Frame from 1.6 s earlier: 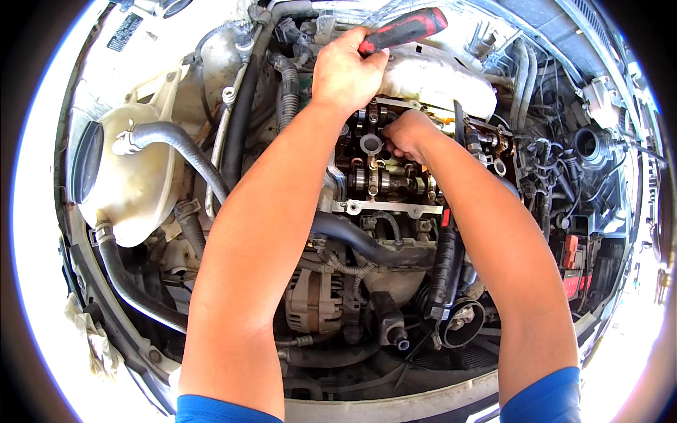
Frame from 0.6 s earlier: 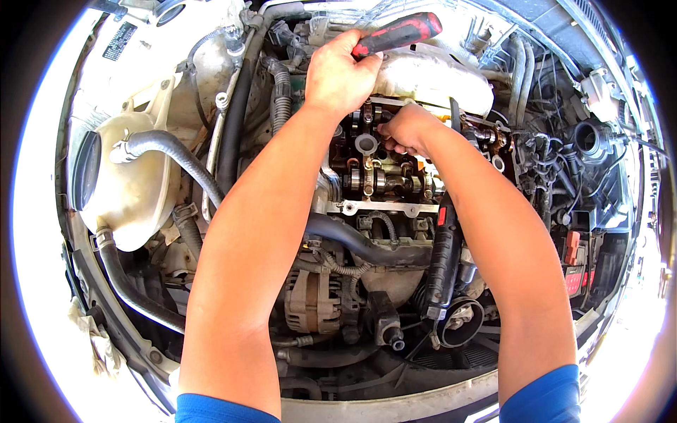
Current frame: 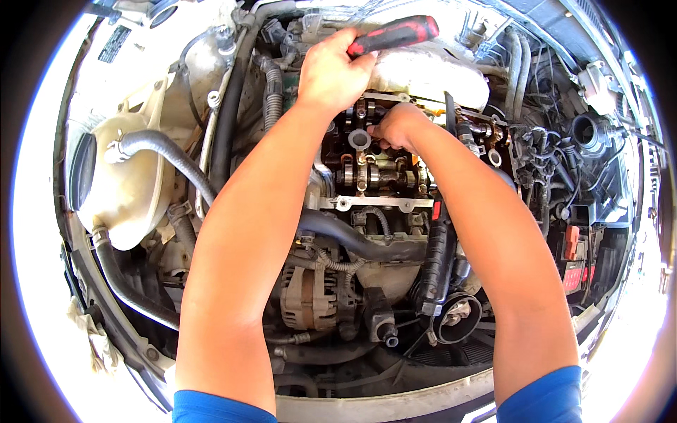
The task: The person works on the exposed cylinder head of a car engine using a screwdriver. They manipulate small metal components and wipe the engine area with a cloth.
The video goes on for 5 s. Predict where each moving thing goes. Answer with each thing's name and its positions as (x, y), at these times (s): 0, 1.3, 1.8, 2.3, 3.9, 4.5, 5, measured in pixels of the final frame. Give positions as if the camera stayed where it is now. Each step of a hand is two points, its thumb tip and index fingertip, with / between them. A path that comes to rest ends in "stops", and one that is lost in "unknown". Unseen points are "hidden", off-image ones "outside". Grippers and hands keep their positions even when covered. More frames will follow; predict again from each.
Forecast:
red and black screwdriver: (373, 41) (497, 104) hidden hidden (441, 124) (437, 124) (435, 131)
left hand: (374, 53)/(366, 39) (360, 123)/(381, 68) (359, 121)/(369, 79) (352, 112)/(356, 81) (356, 118)/(359, 86) stops
right hand: (363, 131)/(383, 146) (507, 85)/(505, 84) (497, 82)/(494, 85) (494, 83)/(493, 88) (466, 95)/(473, 105) (463, 95)/(470, 109) (449, 118)/(469, 124)

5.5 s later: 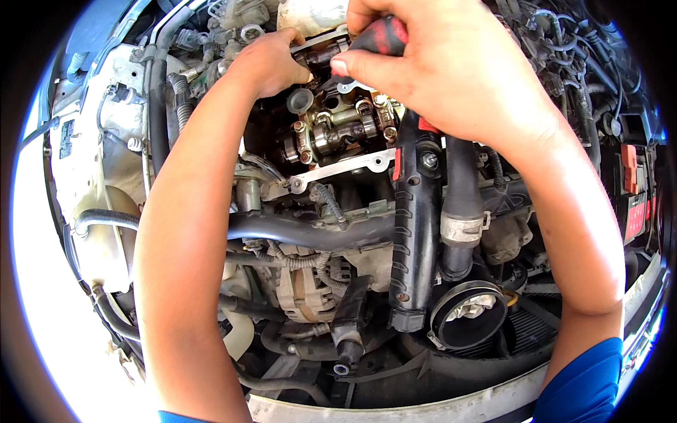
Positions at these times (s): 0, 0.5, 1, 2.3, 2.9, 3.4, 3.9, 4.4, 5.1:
red and black screwdriver: (360, 52) (291, 44) (302, 57) (296, 62) (294, 61) (296, 66) (301, 61) (332, 76) (317, 78)
left hand: (306, 77)/(296, 41) (304, 74)/(306, 47) (306, 78)/(301, 54) (308, 77)/(295, 59) (292, 74)/(275, 50) (318, 85)/(281, 57) (316, 72)/(279, 57) (322, 68)/(305, 43) (312, 97)/(303, 63)
right hand: (344, 68)/(380, 38) (284, 62)/(298, 31) (260, 24)/outside (257, 33)/(281, 6) (249, 34)/(279, 7) (250, 40)/(273, 15) (249, 43)/(270, 15) (250, 26)/(265, 15) (245, 35)/(252, 30)

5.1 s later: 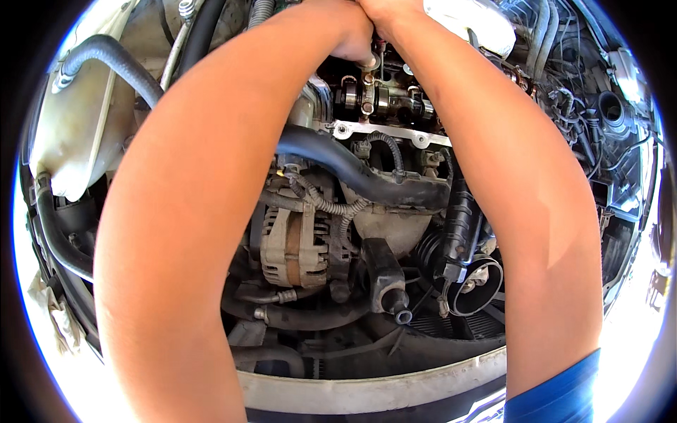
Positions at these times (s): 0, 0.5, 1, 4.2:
left hand: (379, 63)/(375, 31) (365, 50)/(370, 29) (361, 51)/(360, 27) (350, 49)/(325, 4)

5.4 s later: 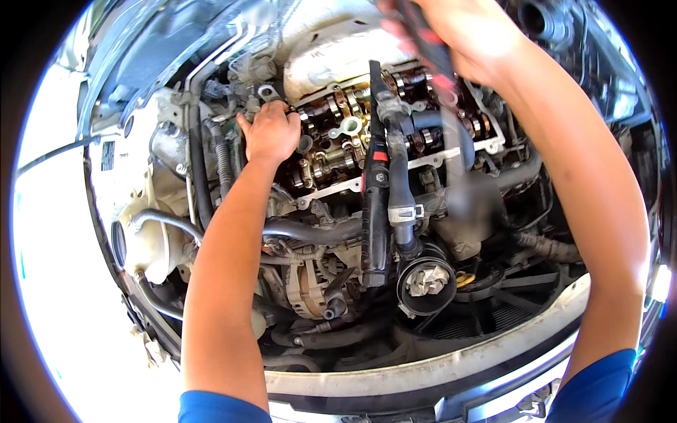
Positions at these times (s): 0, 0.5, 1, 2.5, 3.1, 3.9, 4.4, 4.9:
red and black screwdriver: (443, 80) (598, 383) (628, 296) (586, 262) (591, 254) (586, 260) (584, 259) (581, 262)
left hand: (290, 113)/(281, 111) (309, 125)/(306, 122) (311, 136)/(305, 130) (312, 136)/(301, 131) (310, 135)/(306, 128) (307, 138)/(302, 133) (308, 136)/(302, 133) (298, 131)/(301, 132)
right hand: outside (622, 356)/(617, 323) (623, 281)/(634, 255) (582, 249)/(578, 239) (587, 244)/(582, 232) (578, 250)/(579, 241) (576, 251)/(577, 240) (574, 254)/(574, 242)

